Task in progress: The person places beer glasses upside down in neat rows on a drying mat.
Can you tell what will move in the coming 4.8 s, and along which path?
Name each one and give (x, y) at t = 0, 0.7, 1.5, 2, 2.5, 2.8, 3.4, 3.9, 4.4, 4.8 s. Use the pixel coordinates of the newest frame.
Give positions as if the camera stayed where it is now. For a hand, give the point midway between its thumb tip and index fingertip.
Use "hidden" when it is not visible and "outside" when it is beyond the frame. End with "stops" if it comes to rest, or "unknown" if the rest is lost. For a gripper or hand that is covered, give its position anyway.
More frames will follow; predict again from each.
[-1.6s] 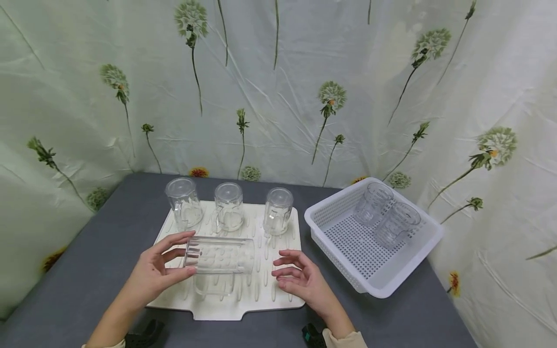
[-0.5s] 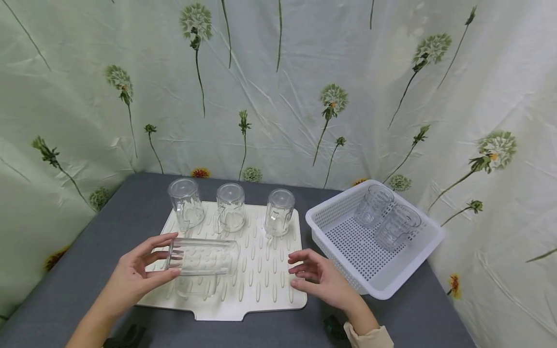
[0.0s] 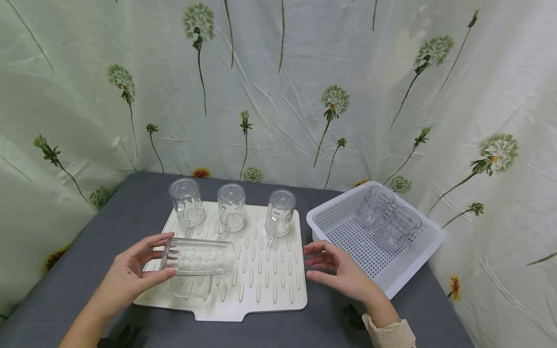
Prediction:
clear glass beer mug: (198, 258) (189, 257) (179, 256) (174, 256) (167, 252) (163, 252) (158, 253) (155, 256) (151, 256) (149, 256)
left hand: (170, 255) (162, 253) (152, 250) (148, 248) (142, 244) (139, 244) (135, 243) (132, 245) stops
right hand: (304, 264) (328, 250) (344, 241) (353, 235) (360, 230) (365, 227) (374, 222) (381, 219) (388, 218) (390, 217)

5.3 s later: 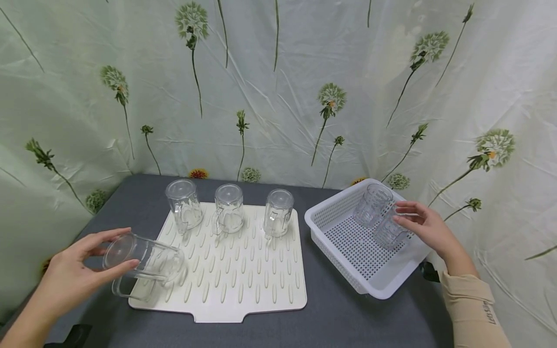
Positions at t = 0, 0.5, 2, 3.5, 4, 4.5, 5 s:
clear glass beer mug: (145, 259) (150, 259) (157, 256) (162, 254) stops
left hand: (130, 246) (138, 246) (153, 241) (161, 237) (161, 240) stops
right hand: (395, 212) (397, 212) (401, 214) (406, 213) (405, 215) stops

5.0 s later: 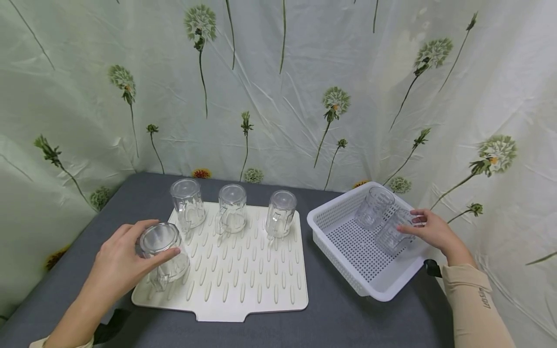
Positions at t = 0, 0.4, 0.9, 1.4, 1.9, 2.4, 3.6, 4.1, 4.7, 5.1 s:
clear glass beer mug: (399, 232) (399, 233) (398, 234) (397, 235) (396, 234) (395, 232) (385, 227) (377, 226) (368, 228) (366, 231)
left hand: (165, 240) (160, 241) (160, 240) (159, 240) (159, 240) (160, 238) (163, 235) (165, 236) (172, 238) (180, 239)
right hand: (407, 221) (408, 223) (409, 225) (409, 226) (410, 225) (410, 225) (405, 220) (400, 220) (392, 221) (394, 225)

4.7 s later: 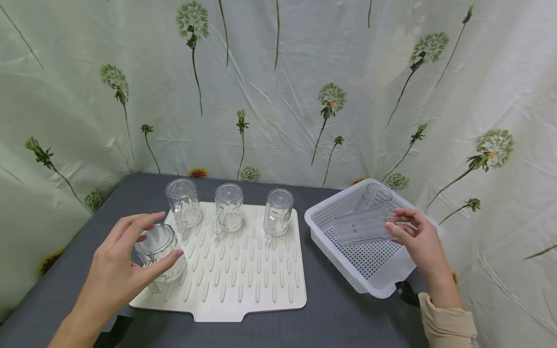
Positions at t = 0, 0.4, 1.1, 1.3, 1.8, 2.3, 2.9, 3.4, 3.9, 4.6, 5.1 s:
clear glass beer mug: (366, 225) (363, 228) (354, 229) (352, 230) (344, 233) (338, 234) (325, 234) (309, 239) (306, 243) (295, 249) (287, 252)
left hand: (166, 239) (175, 241) (186, 239) (188, 239) (199, 240) (207, 240) (216, 242) (220, 247) (221, 251) (225, 254) (230, 257)
right hand: (389, 218) (391, 222) (382, 222) (382, 224) (371, 228) (364, 229) (350, 227) (333, 234) (327, 237) (317, 240) (309, 243)

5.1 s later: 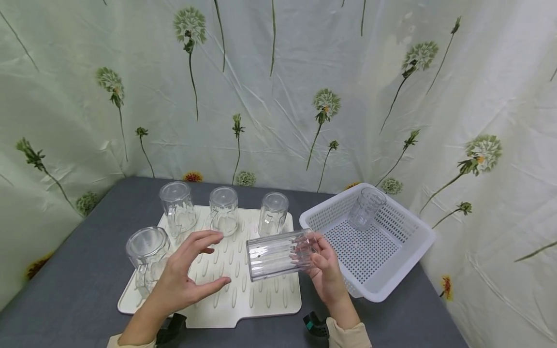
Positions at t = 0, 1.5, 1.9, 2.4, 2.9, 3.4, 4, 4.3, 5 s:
clear glass beer mug: (281, 255) (262, 265) (255, 269) (253, 266) (251, 265) (251, 267) (248, 265) (243, 263) (226, 260)
left hand: (223, 260) (241, 278) (241, 278) (237, 274) (235, 273) (234, 275) (231, 271) (226, 268) (213, 266)
right hand: (304, 245) (285, 252) (278, 254) (275, 253) (273, 253) (273, 254) (271, 253) (269, 256) (277, 254)

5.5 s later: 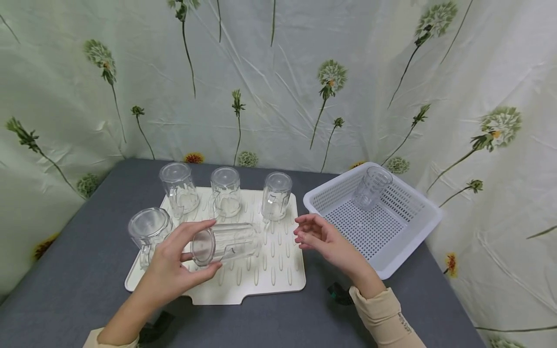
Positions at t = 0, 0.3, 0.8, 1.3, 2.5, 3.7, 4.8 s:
clear glass beer mug: (225, 243) (223, 243) (219, 242) (216, 240) (209, 240) (213, 239) (213, 237)
left hand: (214, 247) (213, 245) (212, 241) (210, 237) (206, 231) (210, 229) (209, 226)
right hand: (295, 230) (304, 224) (314, 218) (320, 216) (341, 203) (360, 192) (377, 181)

